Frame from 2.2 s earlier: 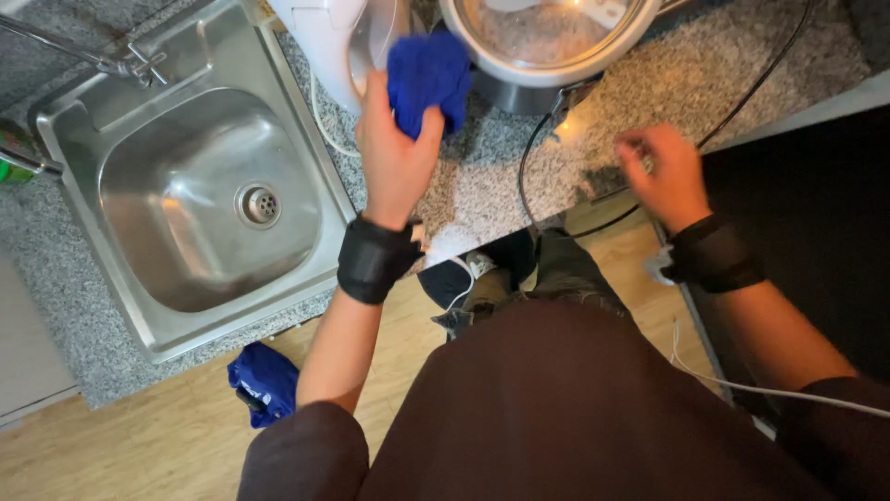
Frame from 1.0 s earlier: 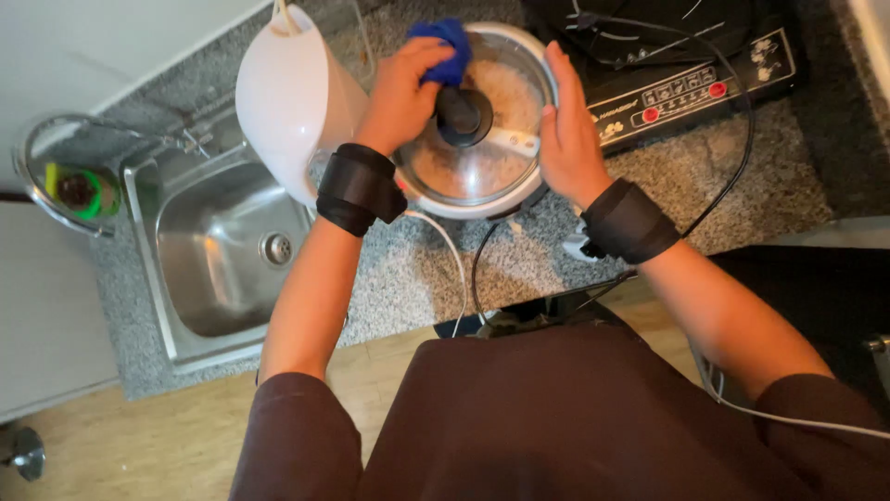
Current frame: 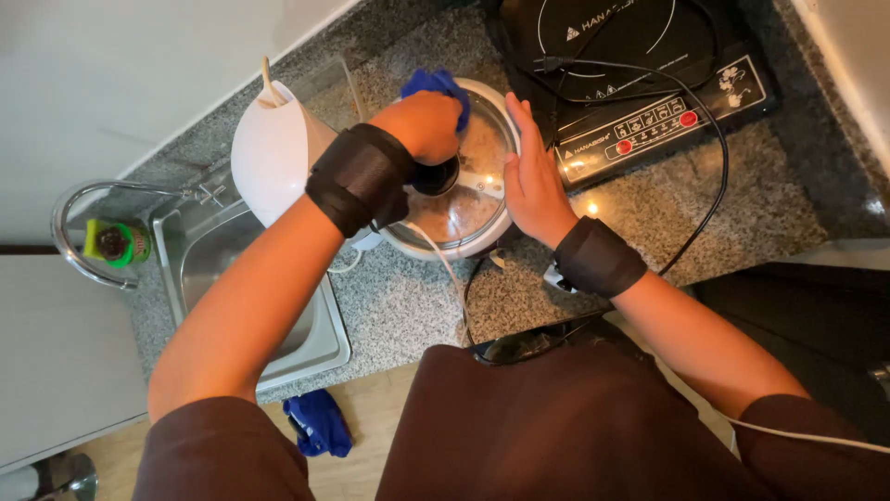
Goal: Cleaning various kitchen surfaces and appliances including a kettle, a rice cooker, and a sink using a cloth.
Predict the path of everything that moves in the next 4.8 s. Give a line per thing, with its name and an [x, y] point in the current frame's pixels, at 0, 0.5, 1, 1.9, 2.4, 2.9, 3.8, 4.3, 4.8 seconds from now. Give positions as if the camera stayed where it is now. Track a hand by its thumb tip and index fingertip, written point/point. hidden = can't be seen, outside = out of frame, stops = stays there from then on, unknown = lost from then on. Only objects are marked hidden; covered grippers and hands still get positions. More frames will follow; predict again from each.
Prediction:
blue cloth: [438, 90] [474, 111] [389, 124] [360, 220] [407, 257] [429, 267] [401, 256] [375, 247] [370, 252]
rice cooker with glass lid: [442, 170] [442, 170] [442, 170] [442, 170] [442, 170] [442, 170] [446, 194] [442, 209] [419, 227]
left hand: [448, 140]/[452, 124] [464, 164]/[493, 137] [395, 168]/[398, 133] [378, 240]/[355, 220] [420, 264]/[392, 247] [424, 261]/[400, 241] [422, 275]/[391, 245] [401, 274]/[374, 242] [392, 275]/[365, 247]
right hand: [514, 160]/[513, 103] [516, 161]/[521, 104] [519, 167]/[515, 112] [518, 162]/[504, 119] [518, 162]/[509, 120] [526, 127]/[522, 105] [534, 194]/[547, 192] [517, 236]/[536, 239] [477, 264]/[487, 268]

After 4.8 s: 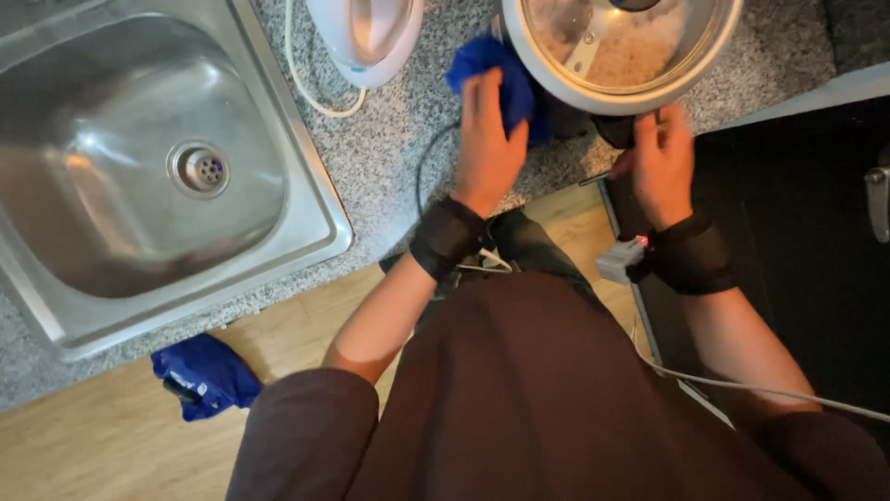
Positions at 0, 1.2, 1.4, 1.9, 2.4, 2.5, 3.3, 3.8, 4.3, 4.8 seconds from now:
blue cloth: [498, 84] [544, 163] [560, 171] [454, 120] [478, 128] [477, 122] [537, 124] [556, 137] outside [651, 34]
rice cooker with glass lid: [620, 39] [606, 30] [596, 27] [552, 36] [608, 44] [603, 49] [620, 29] outside outside outside
left hand: [521, 122]/[499, 73] [547, 169]/[518, 134] [571, 163]/[523, 129] [455, 107]/[441, 84] [475, 105]/[476, 81] [477, 106]/[476, 79] [556, 130]/[518, 88] [543, 131]/[525, 120] [574, 32]/outside [643, 128]/[675, 81]
right hand: [646, 110]/[646, 118] outside outside outside [734, 24]/[710, 44] [725, 46]/[704, 74] outside/[701, 2] outside/[695, 4] outside/[698, 6] outside/[695, 13]

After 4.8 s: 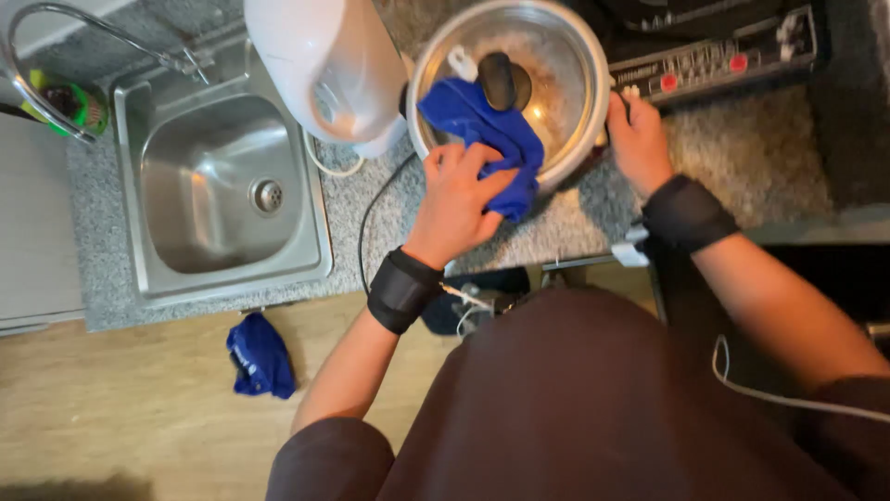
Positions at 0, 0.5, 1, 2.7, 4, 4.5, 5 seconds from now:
blue cloth: [487, 139] [420, 49] hidden [548, 81] hidden [556, 151] [580, 143]
left hand: [495, 208]/[511, 173] [406, 29]/outside unknown
right hand: [610, 99]/[595, 110] [620, 74]/[622, 69] [577, 82]/[589, 37] [545, 77]/[551, 70] unknown

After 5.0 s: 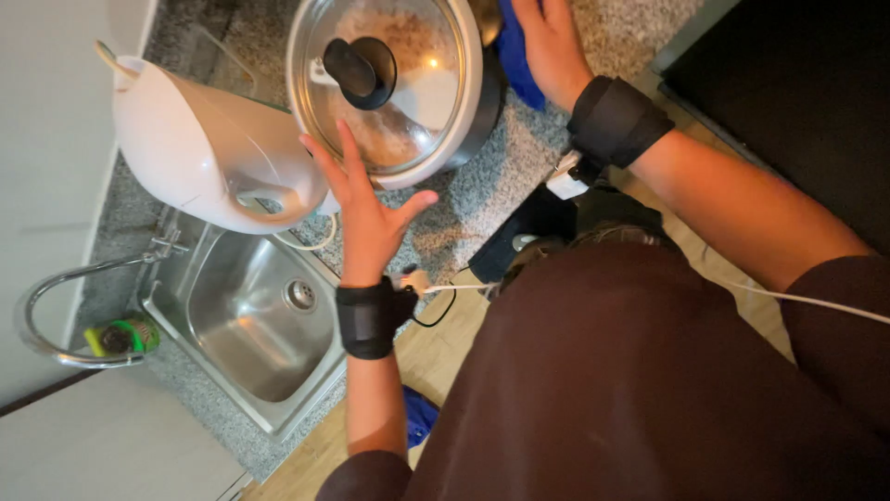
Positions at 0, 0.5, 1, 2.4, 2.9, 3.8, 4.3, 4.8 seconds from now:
blue cloth: [517, 58] [486, 38] [479, 56] [437, 56] [471, 138] [467, 76] [469, 88] [461, 54]
rice cooker with glass lid: [392, 84] [383, 87] [370, 102] [368, 125] [361, 129] [376, 139] [373, 115] [379, 116]
left hand: [443, 196]/[335, 117] [383, 174]/[314, 137] [326, 181]/[289, 172] [301, 188]/[279, 165] [302, 190]/[277, 177] [299, 180]/[284, 157] [309, 186]/[292, 174] [357, 202]/[335, 189]
right hand: [518, 3]/outside [486, 30]/[479, 31] [465, 42]/[460, 5] [430, 39]/[423, 8] [462, 158]/[461, 125] [457, 48]/[459, 24] [468, 67]/[469, 31] outside/[422, 18]

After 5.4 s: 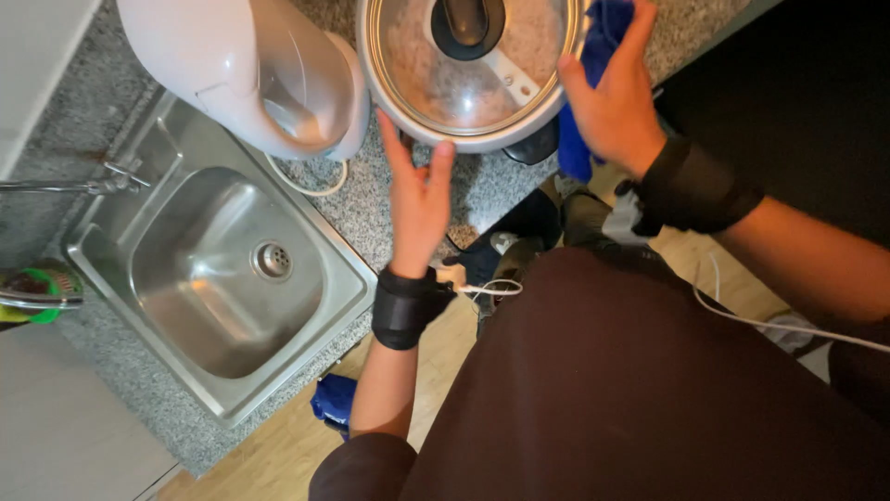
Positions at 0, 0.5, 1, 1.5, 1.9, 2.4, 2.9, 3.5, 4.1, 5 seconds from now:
blue cloth: [591, 84] [568, 54] [546, 26] outside [539, 46] [552, 33] [519, 54] [519, 102] outside [578, 65]
rice cooker with glass lid: [473, 58] [474, 77] [467, 80] [457, 97] [438, 100] [428, 89] [419, 92] [424, 142] [453, 130] [458, 92]
black power cord: [475, 254] [475, 254] [475, 254] [475, 254] [475, 254] [475, 254] [475, 254] [475, 254] [462, 244] [444, 230]
left hand: [433, 146]/[371, 115] [445, 152]/[376, 122] [424, 150]/[375, 126] [436, 193]/[418, 178] [469, 188]/[482, 194] [423, 183]/[424, 181] [420, 188]/[422, 184] [366, 208]/[399, 208] [395, 210]/[420, 207] [448, 230]/[442, 237]

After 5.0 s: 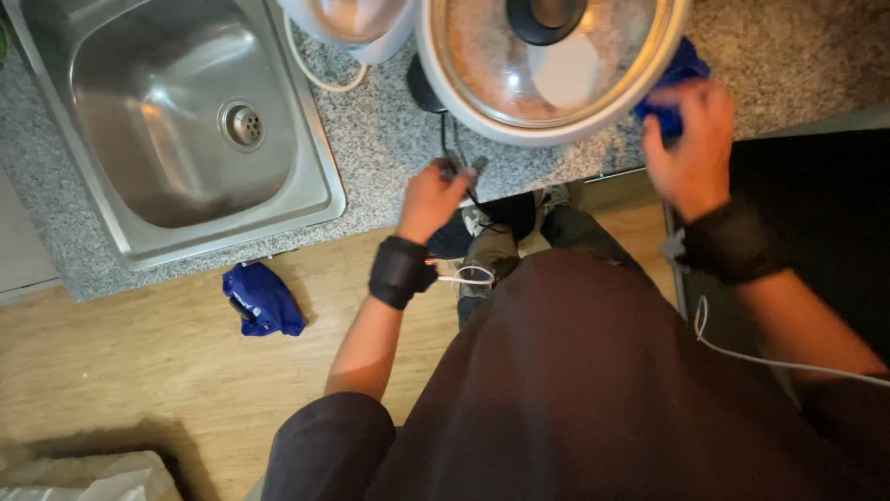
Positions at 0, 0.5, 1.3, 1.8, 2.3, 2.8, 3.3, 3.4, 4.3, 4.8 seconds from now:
rice cooker with glass lid: [549, 49] [549, 49] [549, 49] [550, 18] [533, 6] [535, 10] [517, 18] [517, 14] outside outside
black power cord: [456, 164] [505, 170] [683, 94] [615, 16] [686, 88] outside outside outside outside hidden
left hand: [461, 166]/[451, 170] [463, 138]/[476, 154] [426, 131]/[405, 89] [461, 127]/[449, 91] [415, 74]/[411, 59] [412, 74]/[408, 53] [409, 70]/[408, 54] [410, 63]/[408, 51] outside outside
right hand: [639, 133]/[648, 109] [487, 222]/[487, 205] [662, 101]/[662, 102] outside outside outside outside outside outside unknown

